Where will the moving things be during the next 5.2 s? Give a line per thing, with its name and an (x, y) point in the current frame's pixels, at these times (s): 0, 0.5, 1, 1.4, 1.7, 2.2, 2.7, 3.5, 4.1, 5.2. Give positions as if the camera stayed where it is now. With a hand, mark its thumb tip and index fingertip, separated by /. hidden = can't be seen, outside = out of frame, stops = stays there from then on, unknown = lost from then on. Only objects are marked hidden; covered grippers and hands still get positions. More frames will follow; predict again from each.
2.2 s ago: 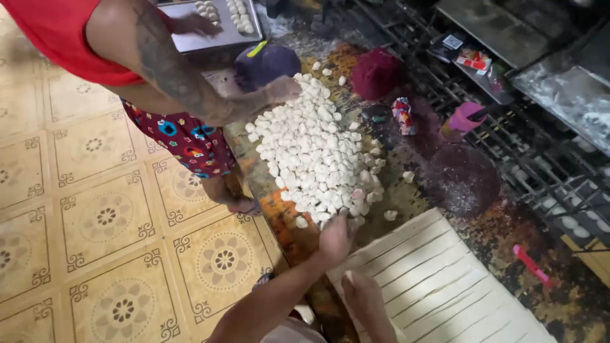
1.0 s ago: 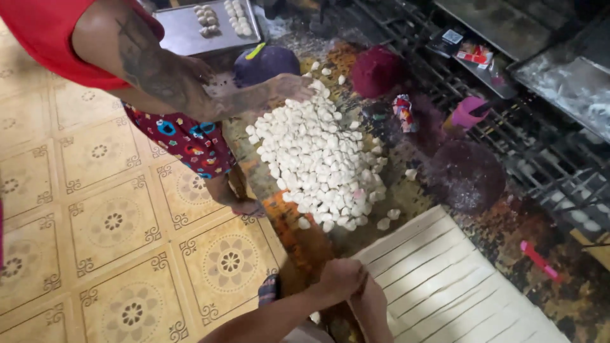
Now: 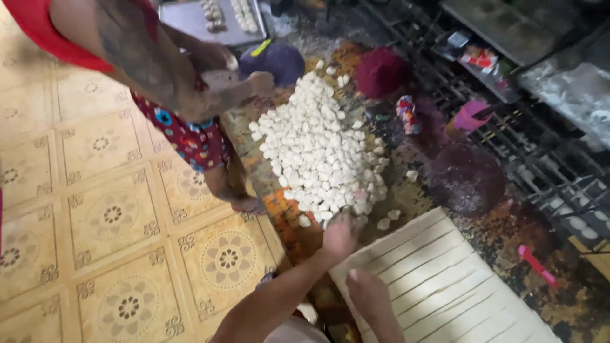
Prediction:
short white dough strip: (354, 276) (354, 278) (354, 279) (354, 280) (364, 264) hidden hidden (359, 276) (336, 293) hidden
left hand: (359, 223)/(349, 219) (361, 262)/(347, 276) (355, 276)/(360, 265) (358, 256)/(347, 268) (357, 244)/(363, 228) (355, 264)/(339, 278) (344, 287)/(344, 290) (353, 258)/(352, 254) (349, 232)/(344, 231) (371, 242)/(358, 217)
right hand: (350, 280)/(356, 286) (354, 280)/(357, 268) (355, 280)/(358, 260) (351, 282)/(352, 285) (357, 271)/(371, 251) (343, 292)/(349, 290) (335, 302)/(340, 292) (348, 281)/(365, 265) (327, 291)/(328, 300) (356, 308)/(361, 320)

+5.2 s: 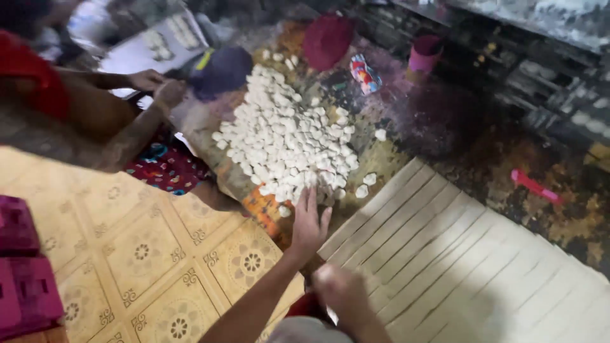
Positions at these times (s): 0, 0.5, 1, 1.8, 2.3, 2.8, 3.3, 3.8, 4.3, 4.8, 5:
long white dough strip: (372, 212) (367, 204) (358, 195) (331, 283) (365, 287) (404, 291) (408, 291) (411, 299) (401, 294) (408, 304) (399, 294)
left hand: (329, 209)/(313, 187) (415, 155)/(408, 149) (339, 182)/(344, 167) (286, 265)/(285, 254) (347, 280)/(341, 288) (333, 239)/(324, 225) (341, 271)/(335, 287) (339, 284)/(344, 271) (334, 236)/(326, 226) (340, 268)/(339, 282) (336, 233)/(326, 231)
right hand: (318, 276)/(325, 286) (356, 276)/(359, 277) (340, 206)/(344, 207) unknown

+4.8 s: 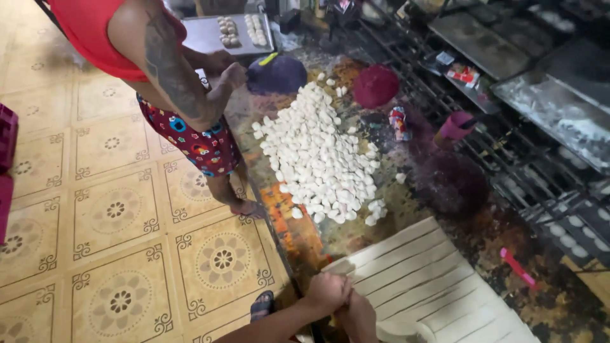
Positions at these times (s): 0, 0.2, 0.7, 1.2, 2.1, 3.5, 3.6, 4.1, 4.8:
long white dough strip: (400, 329) (395, 317) (400, 324) (404, 335) (400, 330) (391, 339) (350, 290) (359, 294) (355, 288)
left hand: (350, 276)/(343, 290) (356, 244)/(344, 241) (354, 277)/(345, 292) (355, 288)/(346, 294) (355, 278)/(348, 291) (357, 277)/(347, 289) (356, 268)/(346, 281) (357, 286)/(354, 292) (354, 281)/(346, 291)
right hand: (335, 303)/(345, 296) (339, 292)/(346, 297) (347, 300)/(348, 294) (351, 295)/(356, 278) (348, 299)/(349, 290) (349, 302)/(351, 288) (349, 295)/(349, 293) (352, 306)/(354, 285) (346, 300)/(356, 282)

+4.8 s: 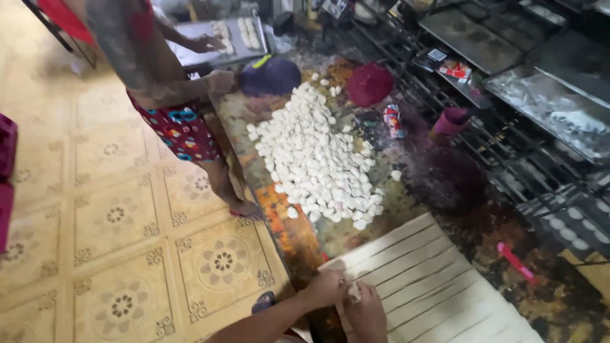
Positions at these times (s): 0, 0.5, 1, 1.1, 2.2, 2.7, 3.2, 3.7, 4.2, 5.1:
long white dough strip: (354, 292) (364, 265) (351, 294) (355, 286) hidden (363, 264) (352, 297) (361, 282) (370, 267) (367, 270)
left hand: (352, 285)/(344, 294) (357, 261)/(355, 240) (355, 249)/(348, 260) (360, 241)/(351, 226) (355, 279)/(346, 291) (361, 282)/(373, 278) (358, 259)/(348, 271) (354, 279)/(345, 292) (363, 258)/(360, 231) (349, 291)/(353, 290)
right hand: (345, 304)/(355, 286) (356, 284)/(363, 271) (343, 290)/(350, 298) (355, 289)/(358, 289) (347, 296)/(352, 283) (358, 272)/(362, 260) (346, 295)/(348, 300) (349, 303)/(355, 285) (362, 283)/(372, 271) (350, 296)/(354, 275)

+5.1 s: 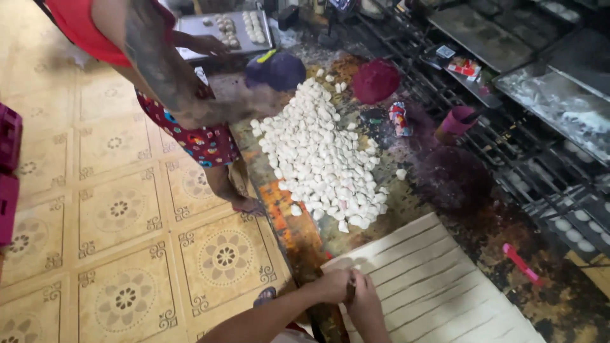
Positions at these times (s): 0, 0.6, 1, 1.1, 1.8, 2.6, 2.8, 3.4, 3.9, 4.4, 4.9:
long white dough strip: (366, 266) (364, 267) (353, 285) (349, 292) hidden hidden (340, 284) hidden hidden hidden hidden
left hand: (348, 286)/(352, 285) (351, 253)/(354, 220) (356, 273)/(346, 289) (356, 261)/(344, 279) (356, 274)/(343, 288) (355, 273)/(344, 286) (354, 239)/(346, 225) (354, 281)/(341, 296) (362, 262)/(364, 249) (388, 229)/(383, 232) (429, 219)/(443, 207)
right hand: (349, 291)/(353, 271) (353, 279)/(366, 269) (347, 296)/(351, 288) (346, 294)/(348, 296) (352, 299)/(350, 287) (349, 295)/(349, 290) (339, 285)/(344, 292) (344, 306)/(347, 296) (371, 307)/(369, 319) (367, 308)/(369, 308) (348, 252)/(352, 258)

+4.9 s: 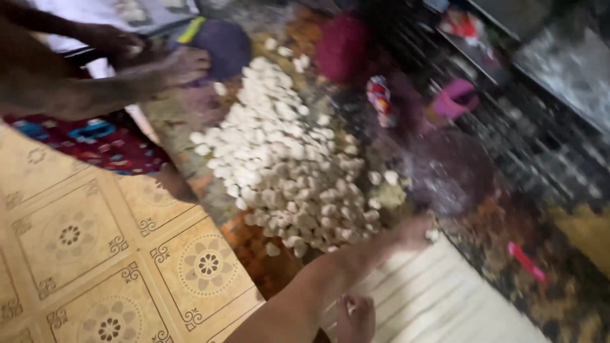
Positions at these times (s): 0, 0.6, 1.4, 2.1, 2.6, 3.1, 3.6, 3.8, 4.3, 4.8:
long white dough strip: (386, 264) (303, 278) outside outside outside outside outside outside outside outside
left hand: (430, 240)/(446, 224) (257, 305)/(255, 287) outside outside outside outside outside outside outside outside
right hand: (343, 298)/(348, 301) (346, 292)/(357, 291) outside outside outside outside outside outside outside outside

